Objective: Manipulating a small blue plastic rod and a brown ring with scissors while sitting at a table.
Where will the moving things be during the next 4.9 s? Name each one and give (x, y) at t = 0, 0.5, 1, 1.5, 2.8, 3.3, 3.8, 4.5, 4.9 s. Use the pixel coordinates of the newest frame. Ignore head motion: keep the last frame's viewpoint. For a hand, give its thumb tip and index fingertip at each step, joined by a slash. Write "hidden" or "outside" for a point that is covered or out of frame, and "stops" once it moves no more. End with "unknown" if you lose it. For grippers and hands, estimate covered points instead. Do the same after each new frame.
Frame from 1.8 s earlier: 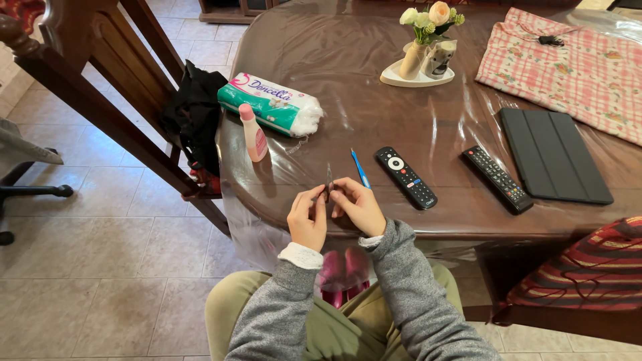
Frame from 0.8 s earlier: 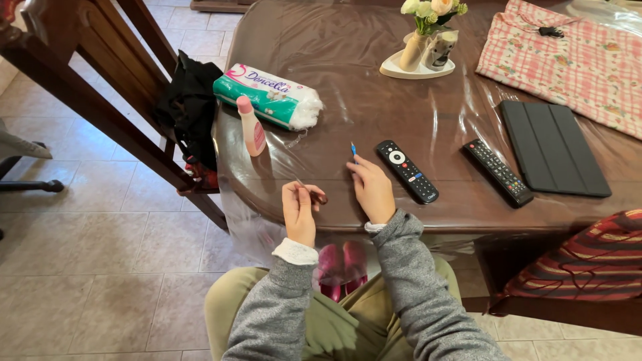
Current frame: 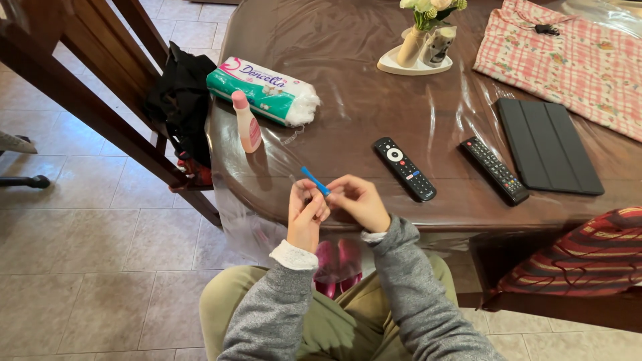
blue plastic rod: (316, 182) (301, 188) (307, 194) (311, 188) (317, 192) stops
left hand: (317, 195)/(313, 187) (307, 190)/(316, 199) (305, 191)/(320, 198) (307, 186)/(322, 196) (314, 190)/(330, 196) stops
right hand: (334, 194)/(332, 186) (324, 210)/(323, 202) (321, 214)/(318, 196) (321, 213)/(324, 215) (327, 207)/(324, 209) stops

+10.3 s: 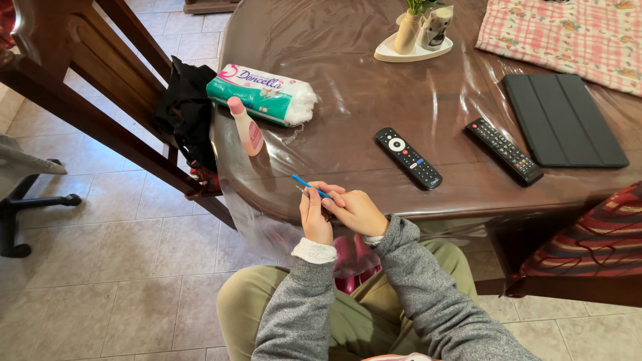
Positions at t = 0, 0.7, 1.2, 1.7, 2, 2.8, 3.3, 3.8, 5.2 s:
small scissors with brown ring handles: (306, 192) (306, 192) (306, 192) (306, 192) (306, 192) (314, 196) (324, 179) (331, 166) (331, 166)
blue plastic rod: (313, 188) (313, 188) (313, 188) (313, 188) (313, 188) (344, 163) (340, 158) (346, 164) (346, 164)
small bottle with pink cap: (247, 127) (247, 127) (247, 127) (247, 127) (247, 127) (247, 127) (247, 127) (247, 127) (369, 288)
left hand: (309, 188)/(326, 189) (309, 187)/(327, 188) (309, 187)/(327, 188) (309, 187)/(327, 188) (309, 187)/(326, 188) (298, 180)/(299, 161) (347, 162)/(328, 149) (342, 185)/(320, 168) (374, 296)/(368, 276)
right hand: (325, 201)/(325, 205) (325, 201)/(328, 206) (325, 201)/(327, 205) (325, 201)/(327, 206) (325, 201)/(326, 205) (347, 178)/(345, 169) (348, 183)/(362, 152) (356, 198)/(373, 171) (368, 275)/(389, 275)

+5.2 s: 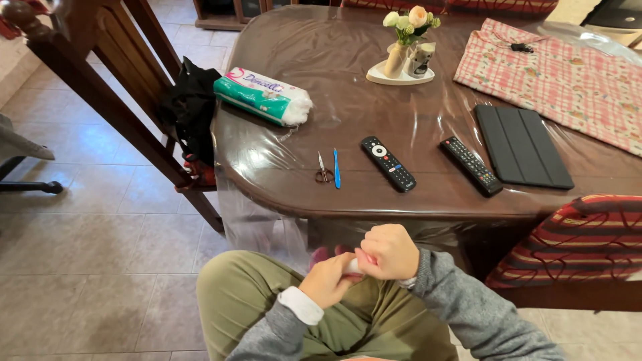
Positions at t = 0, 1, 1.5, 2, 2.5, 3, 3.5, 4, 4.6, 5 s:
small scissors with brown ring handles: (323, 169) (325, 164) (336, 170) (343, 179) (343, 174) (343, 175) (341, 173) (330, 184) (335, 188) (336, 185)
blue plastic rod: (337, 168) (343, 167) (339, 164) (342, 175) (342, 175) (342, 176) (345, 174) (326, 182) (319, 191) (328, 190)
small bottle with pink cap: (358, 265) (297, 145) stops
left hand: (360, 282)/(356, 263) (305, 153)/(290, 139) (311, 159)/(281, 136) (317, 177)/(298, 161) (329, 183)/(326, 166) (330, 183)/(328, 165) (332, 183)/(329, 175) (326, 175)/(327, 165) (313, 175)/(317, 176) (326, 178)/(322, 175)
right hand: (358, 256)/(377, 257) (329, 179)/(328, 158) (337, 176)/(335, 166) (344, 172)/(341, 161) (347, 171)/(342, 162) (348, 172)/(343, 163) (350, 171)/(346, 163) (333, 179)/(330, 169) (336, 174)/(338, 171) (333, 178)/(335, 174)

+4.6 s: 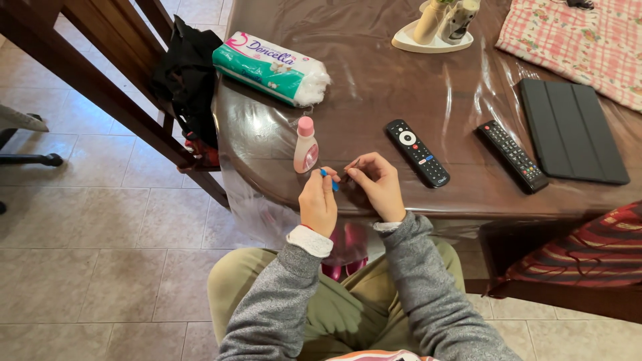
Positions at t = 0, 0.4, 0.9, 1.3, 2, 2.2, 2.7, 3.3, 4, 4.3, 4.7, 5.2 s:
small scissors with brown ring handles: (346, 173) (348, 170) (342, 168) (341, 168) (336, 167) (335, 167) (336, 166) (338, 169) (331, 166) (329, 168) stops
blue plastic rod: (330, 180) (341, 178) (338, 176) (335, 174) (334, 173) (339, 173) (341, 168) (348, 162) (336, 168) (330, 170) (333, 172) (334, 172)
left hand: (326, 174)/(331, 174) (342, 177)/(337, 173) (340, 176)/(335, 170) stops
right hand: (352, 170)/(355, 165) (348, 174)/(351, 169) (348, 174)/(346, 168) (348, 173)/(344, 166) (346, 176)/(341, 164) (345, 179)/(340, 162) (346, 176)/(343, 166) stops

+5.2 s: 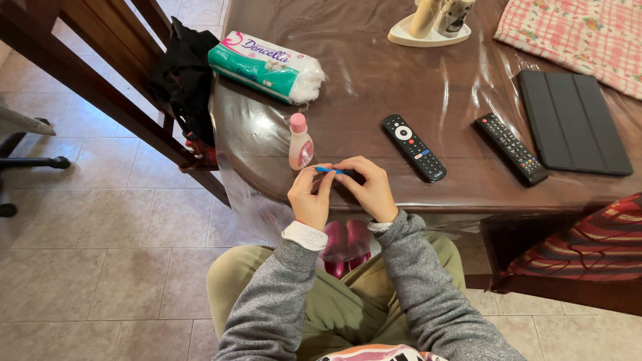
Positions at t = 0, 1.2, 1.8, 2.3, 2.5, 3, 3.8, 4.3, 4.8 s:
blue plastic rod: (330, 170) (331, 177) (330, 177) (329, 174) (329, 174) (336, 165) (339, 162) (350, 161) (345, 164)
right hand: (339, 176)/(339, 165) (339, 181)/(337, 167) (339, 181)/(338, 168) (338, 181)/(339, 170) (340, 181)/(339, 170) (339, 179)/(338, 166) (344, 171)/(346, 165) (344, 171)/(349, 156) (329, 187)/(340, 160)

